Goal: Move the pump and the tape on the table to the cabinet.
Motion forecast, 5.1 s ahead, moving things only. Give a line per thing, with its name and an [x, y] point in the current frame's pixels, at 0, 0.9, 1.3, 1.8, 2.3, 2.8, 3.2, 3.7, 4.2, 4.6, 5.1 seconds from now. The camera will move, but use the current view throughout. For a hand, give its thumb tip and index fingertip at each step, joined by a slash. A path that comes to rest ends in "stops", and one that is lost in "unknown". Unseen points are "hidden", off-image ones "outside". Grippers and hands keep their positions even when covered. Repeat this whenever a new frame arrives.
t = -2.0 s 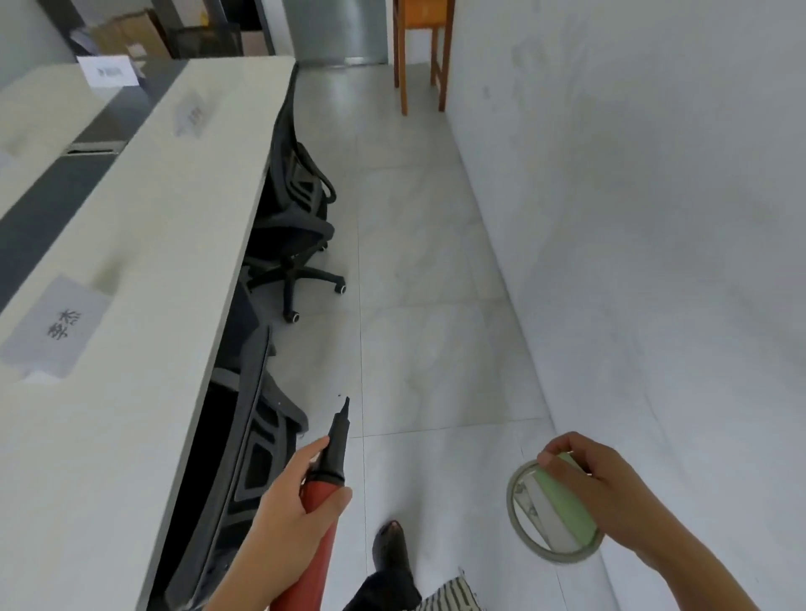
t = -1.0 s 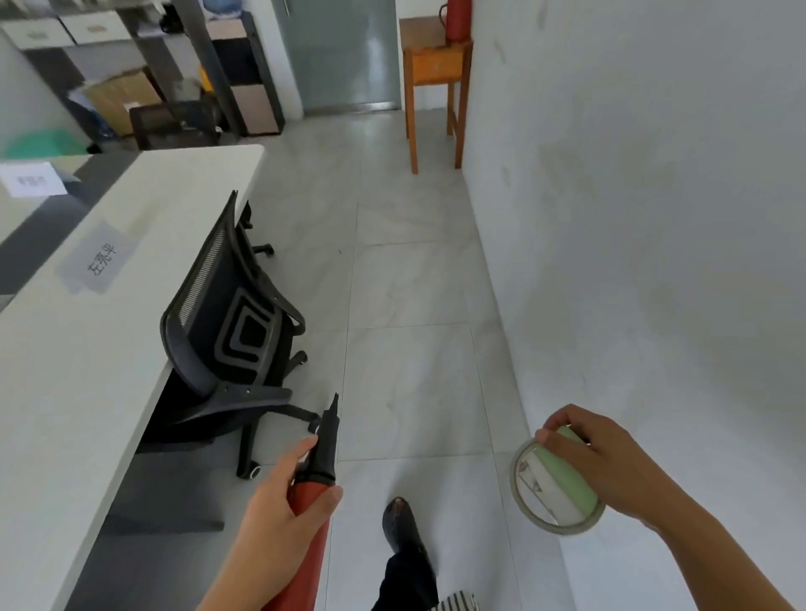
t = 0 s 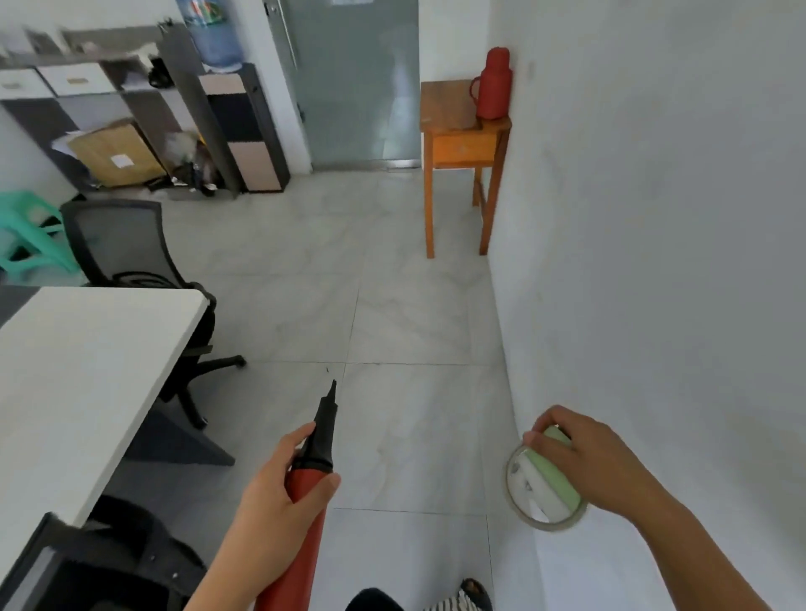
red and black hand pump: [305, 498] [291, 153] [248, 109] [169, 95] [125, 74] [62, 68] [12, 58] [13, 41] [1, 38] [10, 26] [19, 21]
roll of white tape: [545, 486] [408, 185] [346, 125] [256, 105] [209, 91] [129, 74] [91, 67] [88, 58] [69, 51] [74, 41] [92, 43]
green and white sticky note pad: [550, 477] [414, 188] [349, 127] [260, 107] [213, 94] [131, 75] [95, 69] [92, 60] [73, 52] [80, 44] [95, 45]
left hand: [337, 476]/[322, 426] [308, 178]/[299, 165] [259, 141]/[246, 131] [183, 125]/[170, 117] [141, 102]/[131, 93] [81, 100]/[67, 92] [32, 83]/[20, 77] [34, 66]/[25, 59] [22, 62]/[14, 54] [31, 45]/[29, 39] [39, 45]/[35, 38]
right hand: [524, 435]/[534, 447] [401, 173]/[405, 178] [335, 118]/[340, 120] [246, 101]/[250, 103] [201, 88]/[206, 90] [117, 70]/[122, 72] [84, 65]/[87, 66] [82, 55]/[85, 57] [65, 47]/[67, 49] [78, 37]/[78, 39] [94, 37]/[99, 41]

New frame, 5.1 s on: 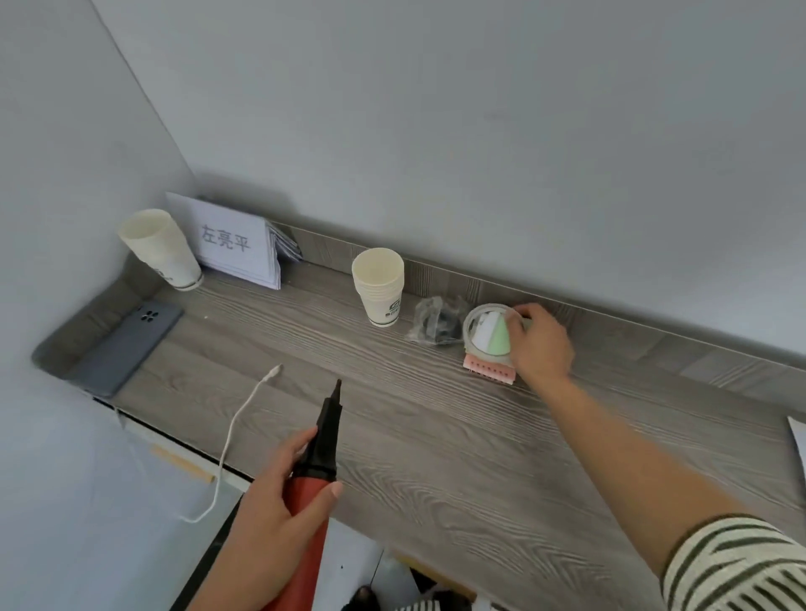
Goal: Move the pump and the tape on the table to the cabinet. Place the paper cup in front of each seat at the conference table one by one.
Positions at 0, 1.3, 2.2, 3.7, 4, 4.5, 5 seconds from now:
red and black hand pump: [309, 498] [696, 341] [651, 325] [650, 355] [650, 355] hidden hidden
roll of white tape: [492, 333] [553, 360] [553, 360] [553, 360] [553, 360] hidden hidden
stack of white paper cups: [379, 286] [379, 286] [379, 286] outside outside outside hidden
left hand: [343, 491]/[332, 433] [577, 363]/[592, 331] [383, 371]/[349, 333] outside outside outside unknown
right hand: [512, 313]/[514, 314] [616, 406]/[646, 385] [589, 370]/[629, 369] outside outside unknown

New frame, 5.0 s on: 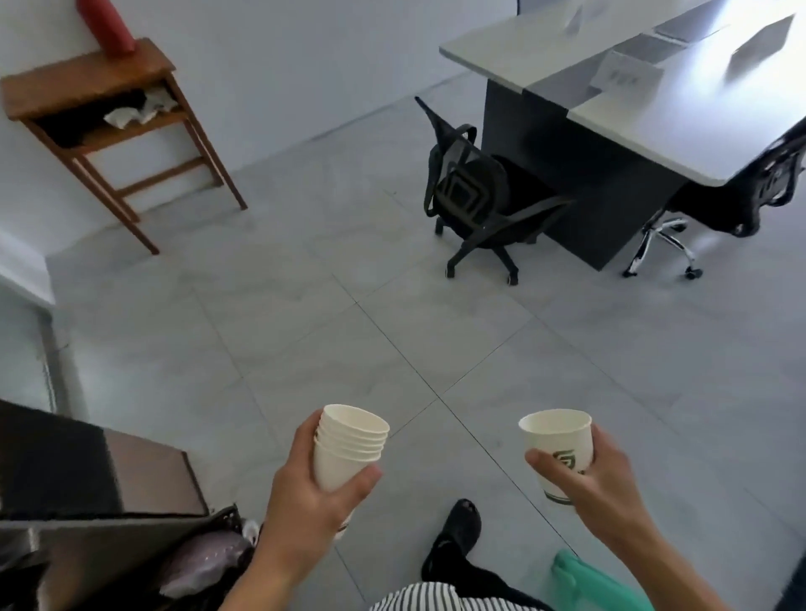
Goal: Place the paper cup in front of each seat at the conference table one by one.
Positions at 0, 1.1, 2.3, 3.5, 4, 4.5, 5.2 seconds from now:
stack of white paper cups: [346, 456] [583, 77] [628, 6] [708, 13] outside outside outside
white paper cup: [559, 451] [687, 142] [673, 40] [648, 69] stops
left hand: [381, 479]/[343, 418] [594, 89]/[582, 76] [637, 14]/[622, 7] [708, 27]/[712, 9] outside outside outside
right hand: [521, 460]/[543, 439] [676, 121]/[685, 138] [664, 37]/[681, 33] [730, 33]/[730, 34] outside outside outside

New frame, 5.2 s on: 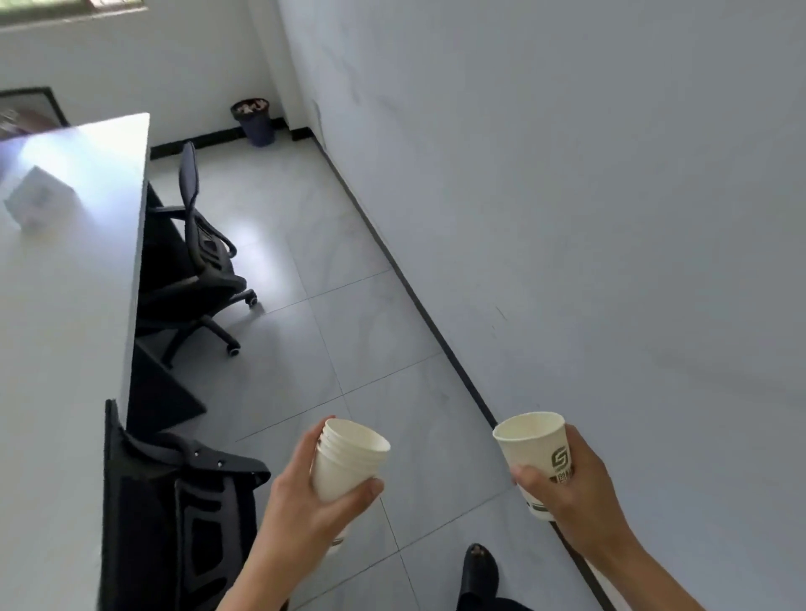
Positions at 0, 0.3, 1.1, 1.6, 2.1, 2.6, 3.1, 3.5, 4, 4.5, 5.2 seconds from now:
stack of white paper cups: [345, 469] [273, 395] [109, 239] [47, 241] outside outside outside outside [116, 167] [174, 123] [186, 69]
white paper cup: [536, 460] [426, 324] [224, 191] [100, 188] outside outside outside stops
white paper cup: hidden hidden hidden hidden hidden hidden hidden hidden hidden [159, 69] [217, 19]
left hand: [382, 492]/[344, 422] [308, 398]/[263, 367] [134, 229]/[90, 233] [65, 225]/[16, 250] outside outside outside outside [137, 172]/[110, 156] [185, 126]/[179, 116] [197, 68]/[185, 67]
right hand: [521, 476]/[525, 440] [410, 333]/[416, 318] [211, 189]/[218, 197] [84, 179]/[93, 195] outside outside outside outside [140, 174]/[139, 170] [192, 107]/[191, 114] [234, 50]/[243, 60]

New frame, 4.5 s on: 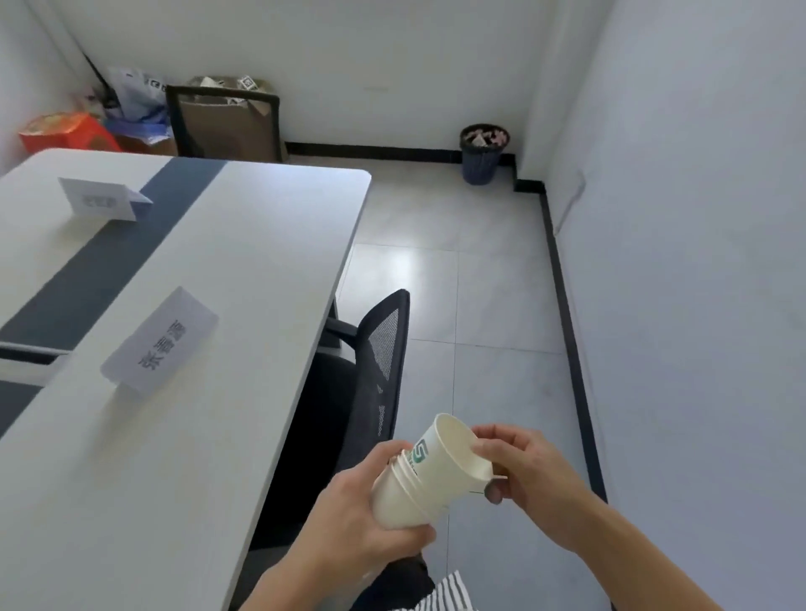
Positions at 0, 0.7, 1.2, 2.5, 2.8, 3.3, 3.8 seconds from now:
stack of white paper cups: [403, 494] [468, 220] [408, 176] [273, 176] [210, 226] [199, 271] [199, 194]
white paper cup: [447, 459] [604, 160] [493, 83] [231, 121] [142, 195] [111, 255] [108, 186]
left hand: [429, 535]/[422, 454] [491, 231]/[465, 205] [429, 170]/[393, 168] [278, 161]/[248, 187] [215, 210]/[187, 238] [201, 254]/[178, 290] [218, 183]/[183, 195]
right hand: [465, 452]/[451, 450] [586, 210]/[582, 214] [484, 137]/[476, 143] [235, 151]/[225, 162] [161, 225]/[139, 219] [143, 280]/[121, 269] [196, 182]/[196, 184]

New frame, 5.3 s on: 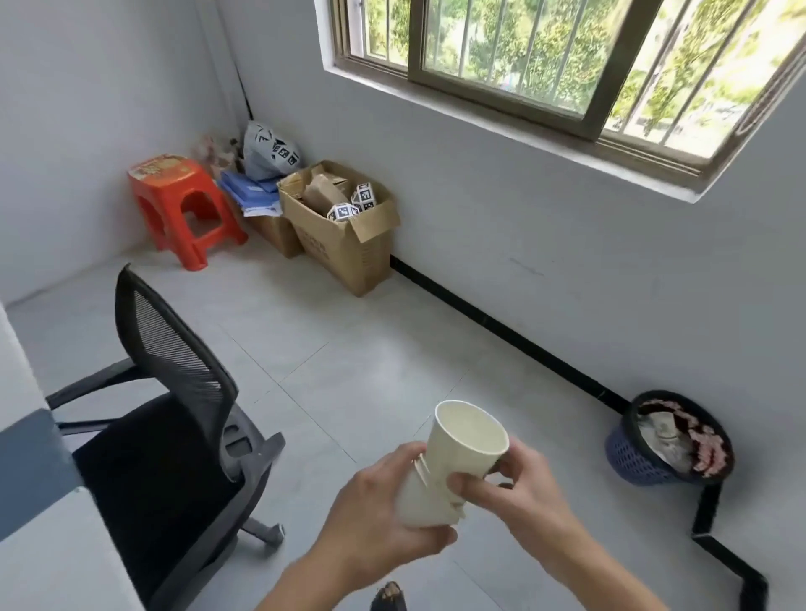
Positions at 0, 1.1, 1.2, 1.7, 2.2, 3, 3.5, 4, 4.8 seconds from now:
stack of white paper cups: [426, 496] [251, 208] [222, 179] [123, 158] [24, 196] outside outside outside outside
white paper cup: [461, 447] [329, 122] [295, 104] [190, 87] outside outside outside outside outside
left hand: [454, 534]/[437, 455] [269, 197]/[237, 204] [240, 172]/[210, 173] [140, 148]/[108, 159] [37, 181]/[1, 206] outside outside outside outside
right hand: [452, 489]/[455, 440] [340, 171]/[347, 181] [310, 156]/[318, 168] [213, 137]/[219, 139] [34, 131]/[41, 147] outside outside outside outside

